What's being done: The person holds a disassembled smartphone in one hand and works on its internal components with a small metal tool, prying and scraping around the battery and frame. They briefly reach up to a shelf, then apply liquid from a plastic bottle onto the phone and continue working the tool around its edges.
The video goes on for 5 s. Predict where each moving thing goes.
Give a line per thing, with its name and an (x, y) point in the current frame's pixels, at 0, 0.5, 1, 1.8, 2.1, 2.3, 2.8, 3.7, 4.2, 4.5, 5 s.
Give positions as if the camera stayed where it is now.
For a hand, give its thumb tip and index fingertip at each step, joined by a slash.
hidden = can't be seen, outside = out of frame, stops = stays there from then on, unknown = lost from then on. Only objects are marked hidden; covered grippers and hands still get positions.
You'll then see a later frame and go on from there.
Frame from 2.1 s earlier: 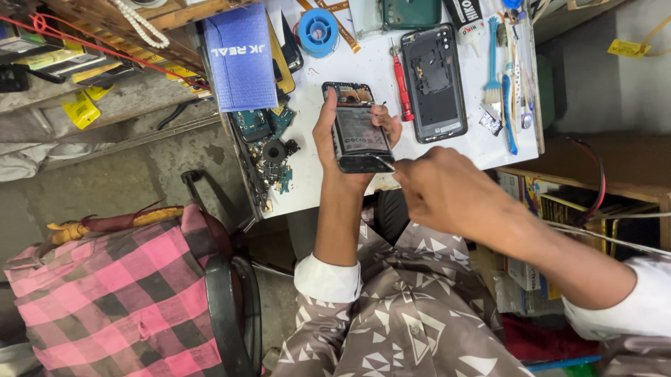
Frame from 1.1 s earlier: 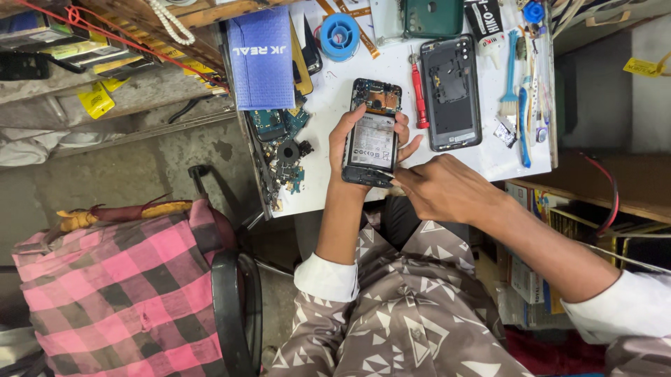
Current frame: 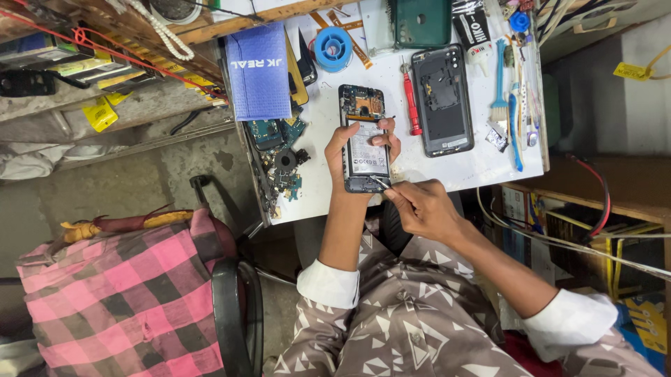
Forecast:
thin metal pry tool: (383, 184) (382, 183) (378, 186) (403, 206) (384, 179) (384, 177) (383, 178) (378, 181) (389, 180) stops
left hand: (353, 125)/(376, 110) (350, 126)/(371, 105) (344, 131)/(365, 103) (351, 125)/(368, 102) (354, 117)/(371, 103) (358, 112)/(368, 105) (357, 111)/(369, 104) (340, 121)/(364, 100) (320, 117)/(362, 86) stops
right hand: (389, 194)/(393, 195) (386, 193)/(389, 197) (382, 195)/(386, 204) (390, 187)/(389, 206) (386, 186)/(387, 204) (386, 185)/(388, 201) (382, 185)/(384, 199) (380, 188)/(385, 207) (394, 192)/(397, 198) (391, 194)/(394, 197) (396, 191)/(400, 188)

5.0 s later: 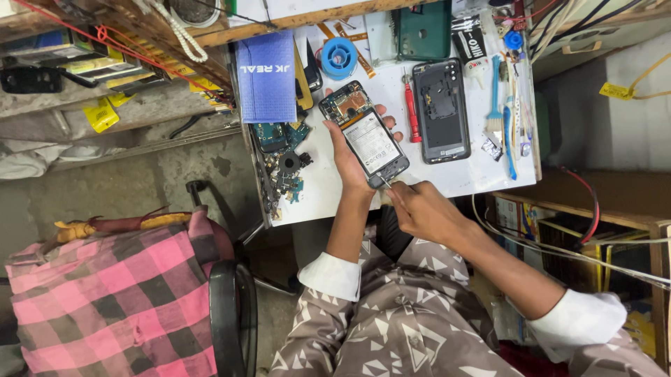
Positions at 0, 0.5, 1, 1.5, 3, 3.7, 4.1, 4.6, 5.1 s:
thin metal pry tool: (388, 184) (387, 181) (383, 181) (377, 183) hidden (423, 199) (432, 202) (393, 171) (413, 178)
left hand: (323, 123)/(362, 98) (332, 117)/(373, 99) (321, 120)/(365, 99) (328, 118)/(366, 98) (326, 111)/(369, 93) (331, 111)/(372, 96) (332, 112)/(372, 96) (319, 111)/(368, 90) (316, 114)/(359, 90)
right hand: (394, 198)/(397, 195) (396, 194)/(401, 188) (385, 192)/(391, 189) (378, 189)/(384, 198) (378, 178)/(389, 188) (383, 166)/(395, 189) (387, 165)/(398, 186) (396, 178)/(405, 194) (402, 174)/(412, 193)

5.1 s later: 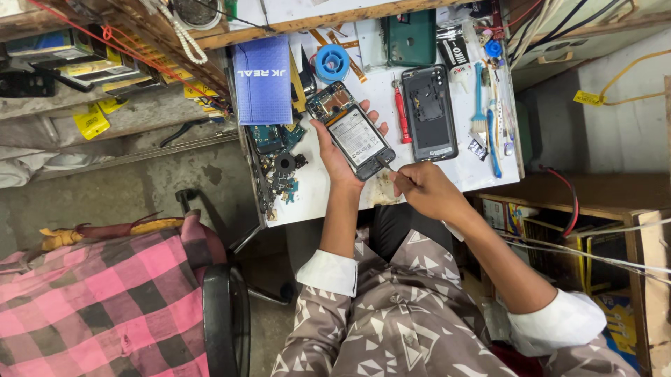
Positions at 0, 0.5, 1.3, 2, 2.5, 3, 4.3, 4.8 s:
disassembled smartphone: (350, 130) (349, 128) (348, 131) (352, 132) (354, 130) (351, 134) (358, 142) (362, 144)
thin metal pry tool: (404, 180) (389, 159) (415, 189) (432, 185) (434, 174) (442, 182) (450, 192) (443, 199)
left hand: (308, 119)/(350, 96) (310, 117)/(349, 95) (307, 120)/(355, 104) (318, 119)/(352, 105) (321, 117)/(357, 105) (305, 121)/(352, 108) (316, 122)/(353, 112) (322, 124)/(360, 116)
right hand: (393, 176)/(402, 195) (388, 165)/(403, 181) (400, 165)/(388, 178) (402, 160)/(398, 168) (403, 158)/(401, 164) (417, 160)/(405, 171) (457, 196)/(425, 176) (417, 186)/(411, 178)

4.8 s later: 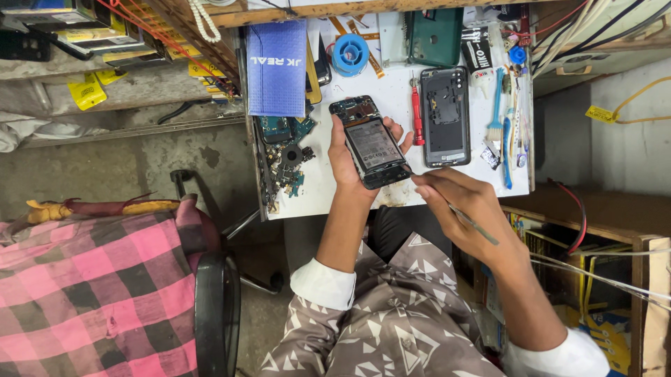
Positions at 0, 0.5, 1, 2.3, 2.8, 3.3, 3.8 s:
thin metal pry tool: (451, 206) (450, 204) (434, 211) (432, 204) (440, 204) (412, 188) (405, 187)
left hand: (331, 116)/(371, 112) (330, 117)/(378, 117) (330, 116)/(370, 113) (334, 122)/(374, 116) (332, 124)/(378, 114) (330, 121)/(380, 116) (347, 118)/(394, 122)
right hand: (425, 190)/(419, 181) (418, 173)/(409, 173) (432, 195)/(422, 168) (411, 186)/(414, 193) (419, 195)/(419, 201) (415, 195)/(417, 196) (414, 192)/(423, 196)

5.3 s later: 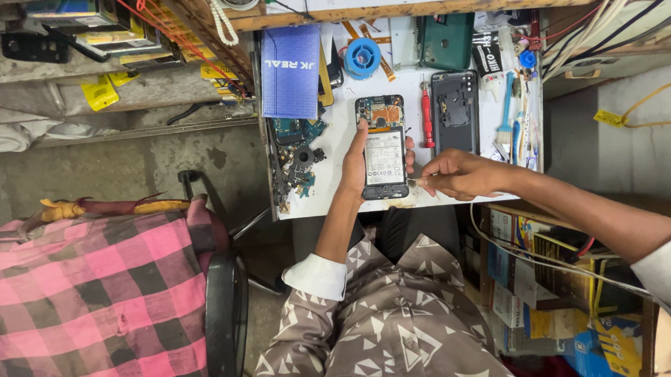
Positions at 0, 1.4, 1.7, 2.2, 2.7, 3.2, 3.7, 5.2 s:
disassembled smartphone: (383, 147) (359, 142) (359, 139) (369, 157) (369, 158) (370, 156) (369, 155) (358, 151)
thin metal pry tool: (417, 180) (414, 152) (404, 129) stops
left hand: (360, 121)/(402, 128) (323, 125)/(369, 116) (322, 131)/(373, 116) (342, 169)/(379, 129) (340, 180)/(367, 123) (341, 178)/(366, 123) (343, 172)/(365, 118) (321, 153)/(356, 113)
right hand: (421, 183)/(438, 196) (416, 162)/(418, 153) (398, 176)/(402, 163) (393, 174)/(399, 176) (382, 168)/(393, 174) (377, 169)/(387, 177) (380, 169)/(401, 179) (405, 183)/(402, 168)

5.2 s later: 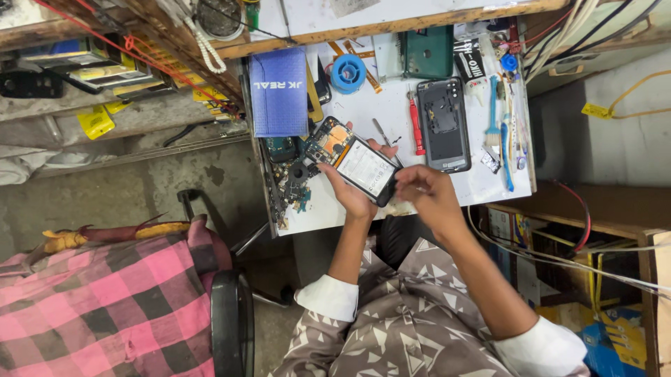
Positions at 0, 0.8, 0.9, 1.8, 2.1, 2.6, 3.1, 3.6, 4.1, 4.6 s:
disassembled smartphone: (352, 161) (366, 166) (366, 167) (365, 168) (364, 167) (356, 163) (370, 189) (367, 178) (381, 173) (385, 163)
left hand: (316, 166)/(348, 124) (325, 151)/(386, 152) (324, 152)/(385, 154) (320, 153)/(380, 153) (321, 153)/(381, 154) (322, 170)/(361, 133) (375, 205)/(377, 153) (375, 192)/(381, 147) (391, 186)/(394, 148) (413, 171)/(398, 138)
right hand: (401, 189)/(397, 175) (391, 176)/(413, 163) (392, 174)/(413, 163) (382, 183)/(401, 164) (383, 190)/(403, 166) (387, 194)/(402, 169) (393, 184)/(395, 183) (394, 168)/(397, 177) (398, 174)/(399, 174) (403, 164)/(406, 166)

